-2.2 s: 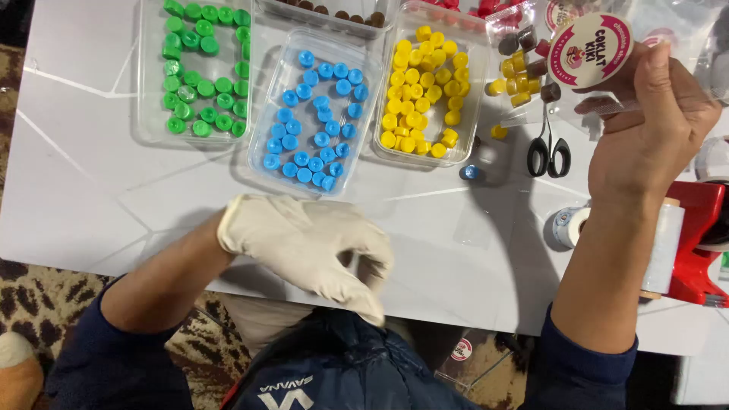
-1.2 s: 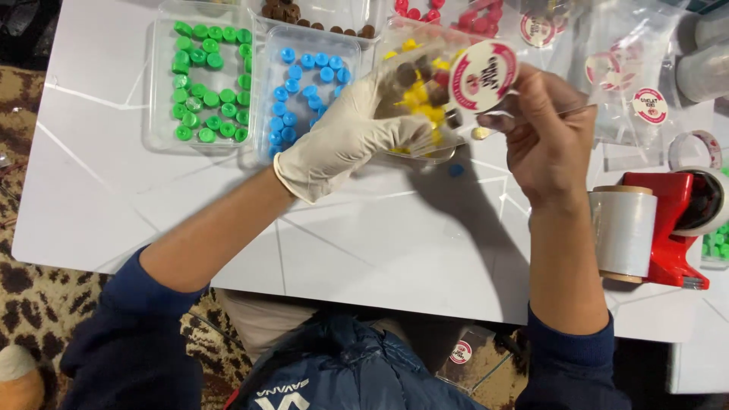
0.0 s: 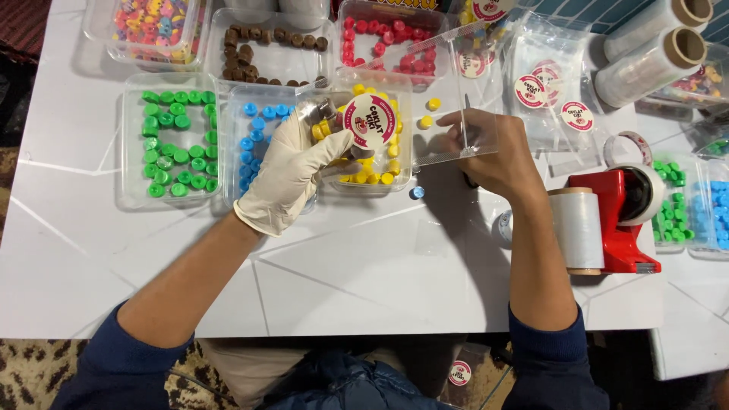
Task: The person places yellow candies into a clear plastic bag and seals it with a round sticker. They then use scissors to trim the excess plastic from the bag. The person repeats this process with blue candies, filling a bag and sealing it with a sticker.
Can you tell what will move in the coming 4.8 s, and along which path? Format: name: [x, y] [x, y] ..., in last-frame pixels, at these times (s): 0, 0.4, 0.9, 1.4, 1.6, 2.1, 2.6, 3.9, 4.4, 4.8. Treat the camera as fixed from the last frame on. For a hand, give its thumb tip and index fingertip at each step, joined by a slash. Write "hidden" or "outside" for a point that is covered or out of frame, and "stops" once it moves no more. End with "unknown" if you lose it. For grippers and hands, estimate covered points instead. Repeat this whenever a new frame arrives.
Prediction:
clear plastic candy bag with round sticker: [393, 116] [392, 121] [394, 125] [392, 126] [390, 125] [389, 124] [386, 124] [387, 113] [397, 108] [494, 77]
yellow candy: [457, 127] [475, 105] [502, 90] [493, 94] [488, 95] [487, 94] [482, 111] [414, 93] hidden hidden
left hand: [350, 133]/[351, 101] [350, 136]/[351, 103] [349, 139]/[347, 107] [350, 137]/[347, 103] [347, 136]/[342, 102] [346, 134]/[341, 98] [348, 134]/[341, 95] [337, 127]/[353, 106] [345, 142]/[355, 109] [374, 177]/[365, 118]
right hand: [464, 148]/[443, 130] [473, 104]/[475, 93] [498, 99]/[510, 77] [479, 108]/[499, 84] [479, 111]/[493, 81] [477, 112]/[491, 81] [460, 121]/[480, 100] [502, 88]/[503, 65] [443, 127]/[431, 89] [524, 78]/[504, 65]

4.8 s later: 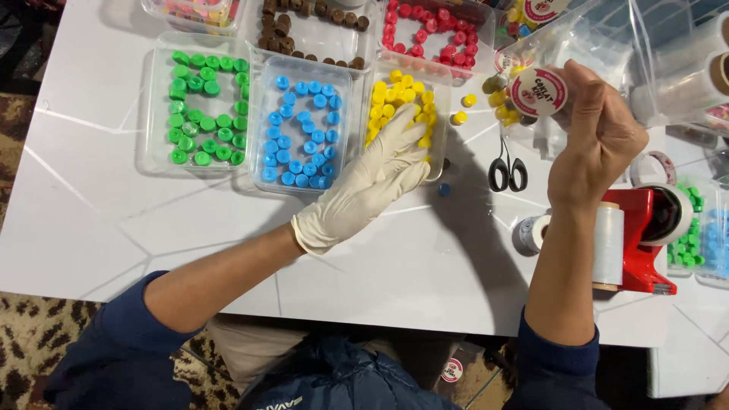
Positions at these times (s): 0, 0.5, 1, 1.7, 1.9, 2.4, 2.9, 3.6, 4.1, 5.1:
clear plastic candy bag with round sticker: [558, 80] [536, 77] [536, 107] [534, 119] [535, 114] [536, 107] [539, 85] [475, 103] [467, 106] [457, 133]
left hand: [420, 170]/[413, 107] [415, 163]/[413, 100] [410, 169]/[443, 170] [415, 168]/[435, 150] [432, 182]/[425, 178] [432, 210]/[442, 199] [440, 195]/[407, 103] [430, 153]/[413, 126] [409, 146]/[398, 102] [404, 141]/[405, 93]
right hand: [595, 85]/[568, 68] [501, 98]/[507, 89] [498, 124]/[512, 112] [494, 143]/[495, 129] [498, 142]/[504, 125] [492, 135]/[512, 130] [481, 124]/[497, 110] [435, 158]/[448, 132] [524, 104]/[597, 53] [529, 133]/[542, 134]

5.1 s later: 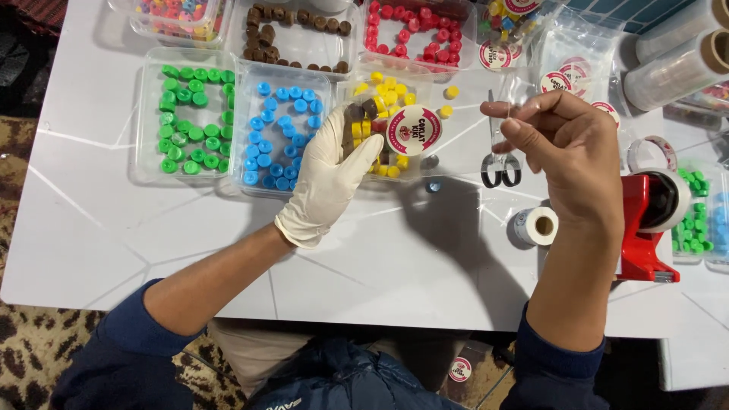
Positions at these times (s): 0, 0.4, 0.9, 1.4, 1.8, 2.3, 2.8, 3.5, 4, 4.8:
clear plastic candy bag with round sticker: [433, 128] [429, 133] [423, 141] [418, 135] [411, 129] [404, 121] [404, 120] [405, 122] stops
brown candy: [431, 162] [431, 162] [431, 162] [431, 162] [431, 162] [467, 134] [515, 98] [509, 106] [502, 113] [474, 111]
left hand: [380, 138]/[379, 92] [384, 139]/[378, 99] [383, 136]/[382, 106] [377, 131]/[372, 103] [370, 125]/[370, 94] [362, 115]/[364, 88] [362, 113]/[365, 85] [362, 116]/[364, 88] [362, 116]/[362, 87] [365, 119]/[373, 98]
right hand: [505, 124]/[518, 124] [500, 139]/[504, 101] [495, 148]/[481, 109] [529, 93]/[498, 113] [559, 73]/[519, 110] [445, 167]/[437, 151] [509, 107]/[516, 85] [499, 118]/[518, 94] [491, 126]/[511, 105] [486, 132]/[500, 98]

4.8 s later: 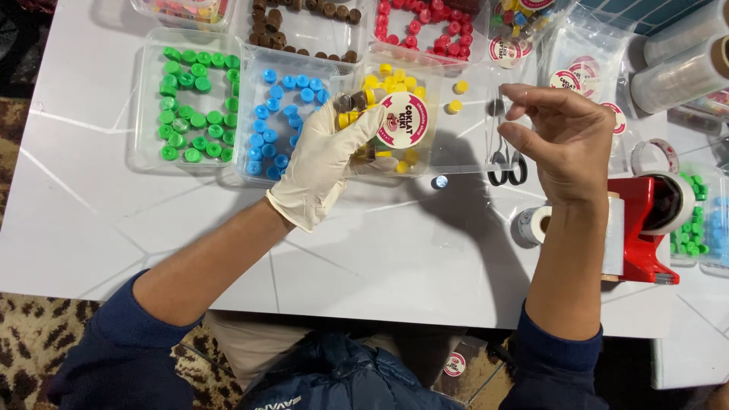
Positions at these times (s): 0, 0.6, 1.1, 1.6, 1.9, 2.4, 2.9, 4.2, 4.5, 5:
clear plastic candy bag with round sticker: [419, 120] [414, 90] [462, 91] [522, 91] [471, 101] [546, 71] [545, 68] [538, 67] [542, 67] [528, 72]
left hand: [380, 111]/[387, 90] [353, 98]/[371, 81] [402, 144]/[413, 115] [409, 164]/[417, 126] [404, 150]/[413, 125] [394, 142]/[409, 126] [393, 143]/[410, 130] [397, 140]/[410, 130] [396, 140]/[410, 130] [415, 167]/[405, 103]
right hand: [500, 129]/[516, 94] [491, 144]/[475, 90] [492, 103]/[474, 107] [535, 87]/[516, 110] [452, 131]/[449, 117] [499, 91]/[525, 89] [501, 84]/[524, 91] [488, 89]/[506, 95] [502, 88]/[522, 94] [477, 106]/[480, 87]

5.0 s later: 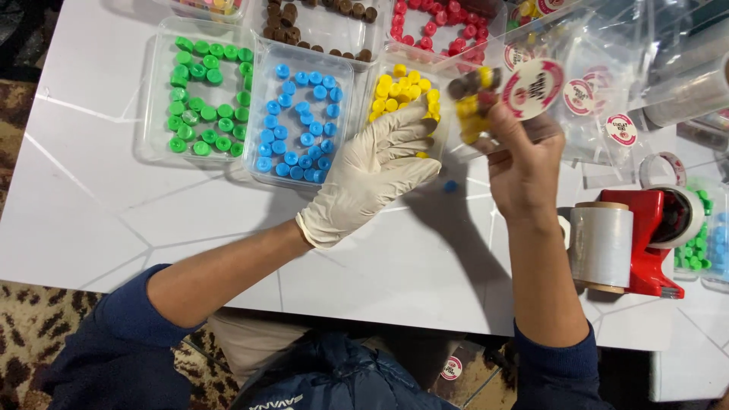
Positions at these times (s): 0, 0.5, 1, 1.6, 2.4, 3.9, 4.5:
clear plastic candy bag with round sticker: [549, 80] [467, 105] [467, 111] [467, 109] [468, 116] [453, 126] [455, 129]
left hand: [431, 171]/[423, 105] [428, 146]/[415, 112] [443, 142]/[426, 112] [447, 145]/[425, 116] [424, 146]/[428, 116] [403, 112]/[415, 96] [419, 127]/[426, 99]
right hand: [496, 112]/[499, 92] [430, 137]/[434, 128] [431, 135]/[433, 127] [433, 133]/[437, 124] [541, 91]/[587, 60] [512, 145]/[520, 90] [514, 167]/[504, 85]

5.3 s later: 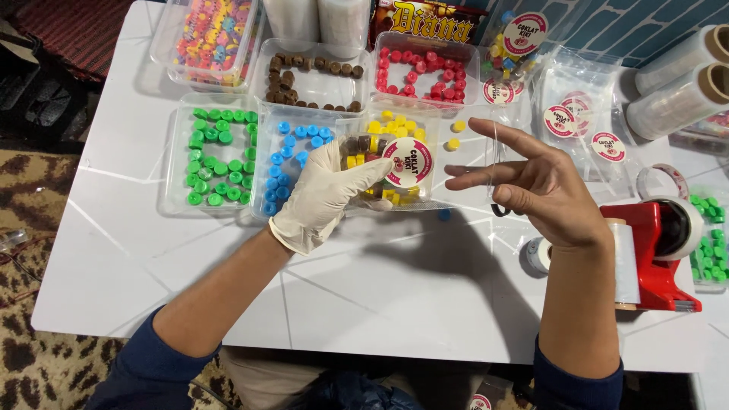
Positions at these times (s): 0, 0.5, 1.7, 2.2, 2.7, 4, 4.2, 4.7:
clear plastic candy bag with round sticker: [424, 163] [419, 155] [412, 140] [410, 142] [417, 144] [416, 147] [415, 143] [418, 119]
yellow candy: [452, 145] [452, 145] hidden [503, 121] [510, 127] [470, 140] [452, 150] hidden
left hand: [390, 162]/[394, 142] [383, 155]/[388, 140] [381, 143]/[371, 124] [382, 147]/[373, 129] [390, 147]/[378, 126] [388, 143]/[383, 126] [373, 143]/[380, 125] [374, 156]/[377, 126]
right hand: [493, 196]/[475, 124] [563, 107]/[532, 127] [480, 143]/[477, 132] [506, 120]/[515, 108] [498, 131]/[510, 110] [487, 136]/[506, 107] [505, 130]/[503, 100] [449, 159]/[437, 141]

